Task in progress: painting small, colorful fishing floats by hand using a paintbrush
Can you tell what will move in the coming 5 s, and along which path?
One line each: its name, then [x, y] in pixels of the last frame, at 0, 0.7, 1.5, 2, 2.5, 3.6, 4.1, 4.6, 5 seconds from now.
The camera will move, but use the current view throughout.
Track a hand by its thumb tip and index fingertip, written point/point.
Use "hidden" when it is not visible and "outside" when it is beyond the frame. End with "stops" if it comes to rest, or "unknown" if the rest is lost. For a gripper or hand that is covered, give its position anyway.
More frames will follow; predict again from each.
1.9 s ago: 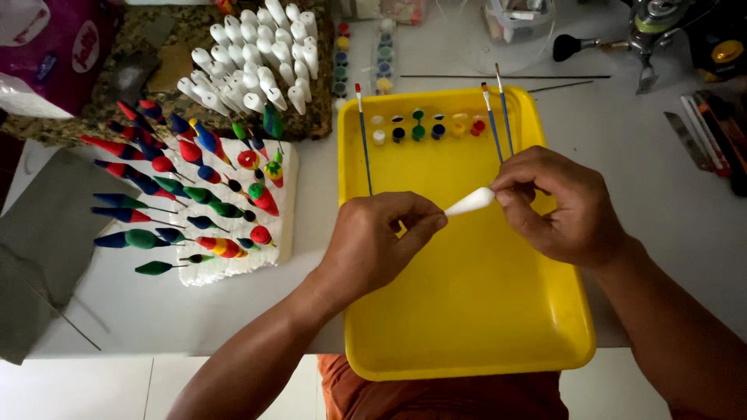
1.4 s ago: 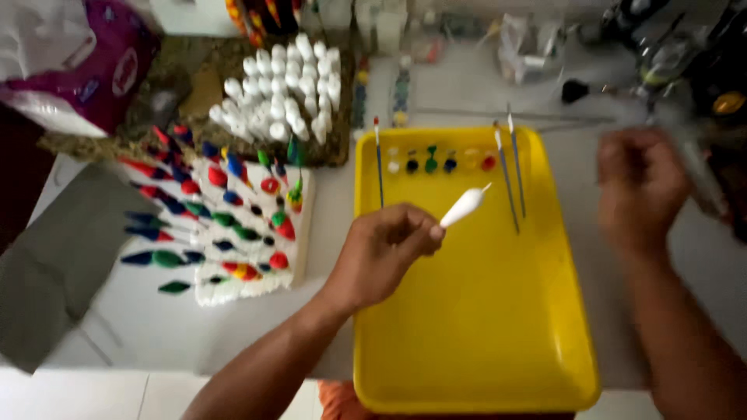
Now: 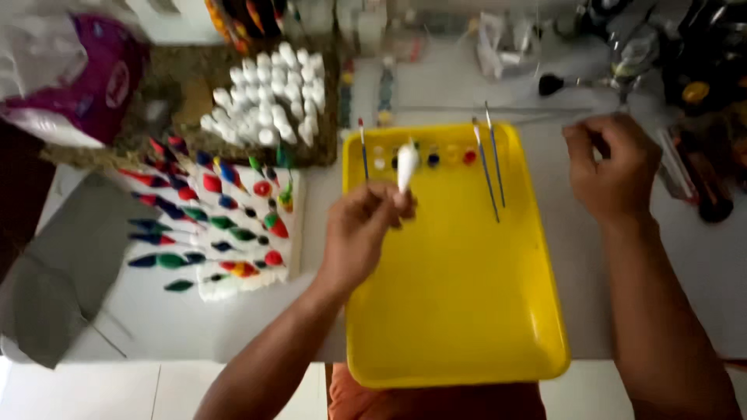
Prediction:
white unpainted fishing float: [406, 166] [377, 148] [389, 153] [403, 152] [392, 154] [389, 142] [422, 169] [379, 138] [386, 142]
blue paintbrush with green-stained tip: [495, 155] [495, 155] [495, 155] [495, 155] [495, 155] [541, 146] [583, 153] [507, 108] [464, 126]
left hand: [400, 198]/[401, 209] [375, 185]/[377, 185] [386, 188]/[386, 190] [396, 190]/[399, 192] [386, 185]/[389, 188] [383, 182]/[387, 183] [408, 201]/[415, 206] [372, 178]/[380, 180] [378, 177]/[386, 181]
right hand: [572, 131]/[575, 138] [539, 152]/[541, 154] [504, 164]/[505, 156] [507, 158]/[507, 150] [502, 158]/[506, 154] [542, 147]/[538, 130] [577, 142]/[571, 131] [491, 110]/[493, 108] [434, 143]/[434, 144]

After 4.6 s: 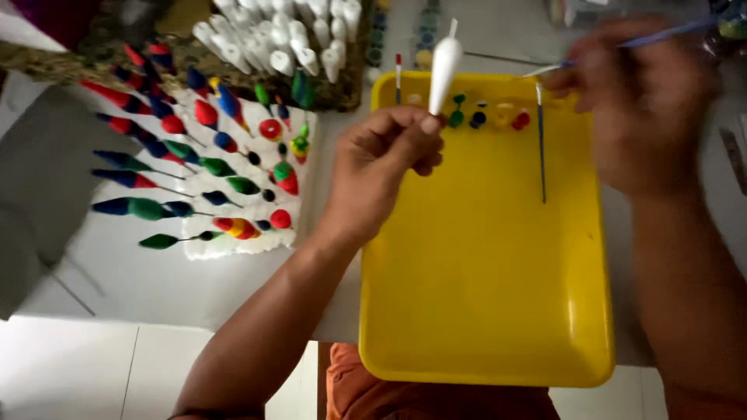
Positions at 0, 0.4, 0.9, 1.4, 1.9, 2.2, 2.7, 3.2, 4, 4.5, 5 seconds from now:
white unpainted fishing float: [444, 71] [447, 81] [441, 75] [390, 59] [376, 50] [386, 55] [401, 65] [398, 60] [411, 70] [449, 88] [468, 108]
blue paintbrush with green-stained tip: [624, 45] [552, 70] [571, 64] [625, 31] [593, 108] [572, 121] [569, 123] [661, 103] [573, 124] [563, 138] [563, 138]
left hand: [428, 128]/[434, 132] [430, 128]/[437, 134] [426, 127]/[435, 131] [397, 118]/[404, 120] [380, 111]/[386, 114] [389, 112]/[397, 117] [402, 119]/[404, 123] [396, 115]/[401, 120] [406, 121]/[407, 124] [436, 137]/[439, 135] [451, 152]/[454, 156]
right hand: [594, 48]/[595, 47] [503, 90]/[500, 92] [544, 71]/[544, 77] [608, 32]/[595, 31] [607, 116]/[583, 73] [583, 135]/[567, 89] [580, 135]/[564, 93] [616, 92]/[616, 81] [582, 138]/[566, 89] [586, 140]/[555, 109] [601, 135]/[568, 107]

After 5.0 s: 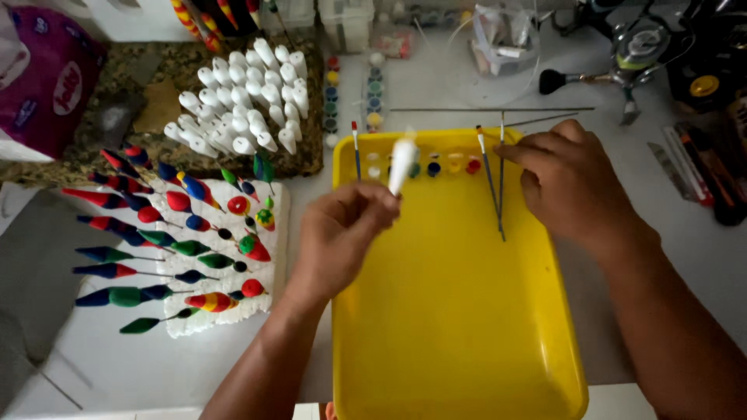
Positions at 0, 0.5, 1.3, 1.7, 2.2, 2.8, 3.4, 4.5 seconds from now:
white unpainted fishing float: [402, 165] [459, 264] [460, 286] [462, 292] [460, 289] stops
plastic-wrapped strip of paint pots: hidden [428, 10] [412, 11] outside outside outside [438, 63] [438, 63]
left hand: [393, 203]/[397, 207] [425, 265]/[416, 272] [459, 288]/[425, 275] [461, 287]/[423, 278] [461, 288]/[423, 278] [460, 291]/[422, 280] [461, 288]/[427, 278] [440, 248]/[428, 225]
right hand: [531, 166]/[497, 146] [568, 124]/[555, 97] outside/[438, 1] outside outside outside [439, 13]/[433, 16] unknown

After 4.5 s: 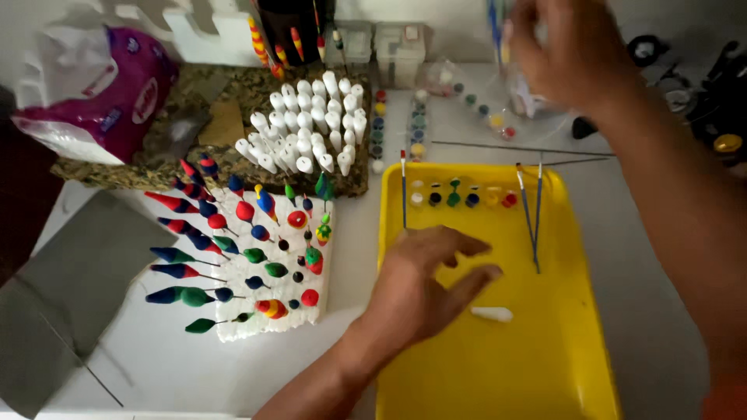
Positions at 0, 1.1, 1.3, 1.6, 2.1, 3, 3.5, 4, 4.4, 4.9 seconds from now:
plastic-wrapped strip of paint pots: hidden [486, 243] [539, 253] [530, 260] [525, 267] [520, 293] [530, 299] [525, 306] [547, 303] [546, 309]
blue paintbrush with clean orange bristles: hidden [498, 233] [546, 240] [543, 250] [537, 257] [532, 282] [535, 291] [536, 285] [560, 281] [557, 287]
left hand: [498, 272]/[485, 250] [435, 224]/[416, 209] [481, 255]/[481, 244] [489, 266]/[487, 265] [484, 267]/[486, 267] [503, 294]/[508, 282] [525, 309]/[525, 297] [510, 310]/[511, 287] [504, 306]/[506, 308] [519, 324]/[515, 314]

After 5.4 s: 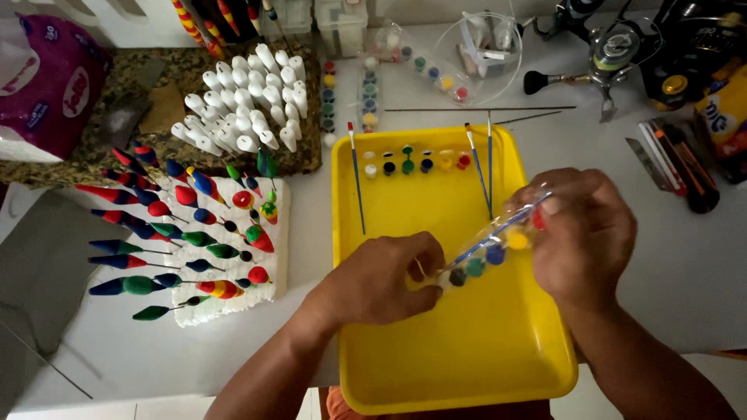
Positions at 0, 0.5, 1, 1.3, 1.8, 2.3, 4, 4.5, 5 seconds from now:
blue paintbrush with clean orange bristles: [491, 237] [496, 237] [504, 233] [503, 228] [502, 232] [502, 229] hidden hidden [574, 70]
left hand: [439, 291]/[439, 271] [437, 281]/[439, 275] [437, 274]/[439, 270] [441, 273]/[443, 271] [439, 273]/[436, 269] [441, 269]/[438, 268] outside unknown
right hand: [545, 203]/[547, 207] [547, 207]/[551, 211] [546, 220]/[561, 220] [548, 203]/[545, 202] [541, 214]/[543, 218] [567, 185]/[526, 195] unknown

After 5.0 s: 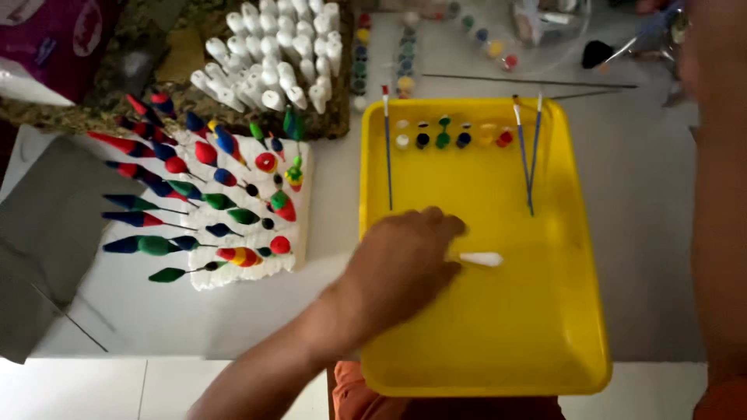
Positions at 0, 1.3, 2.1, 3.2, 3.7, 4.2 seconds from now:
white unpainted fishing float: [482, 259] [513, 230] [527, 213] [523, 212] [508, 246] [504, 238]
blue paintbrush with clean orange bristles: [659, 35] [643, 162] [593, 172] [606, 183] [561, 207] [559, 205]
left hand: [458, 269]/[463, 232] [506, 249]/[517, 227] [498, 225]/[495, 227] [497, 232]/[496, 213] [510, 259]/[510, 241] [505, 245]/[508, 233]
right hand: outside [608, 196]/[574, 177] [537, 235]/[543, 203] [552, 222]/[558, 205] [522, 267]/[515, 229] [513, 252]/[510, 226]

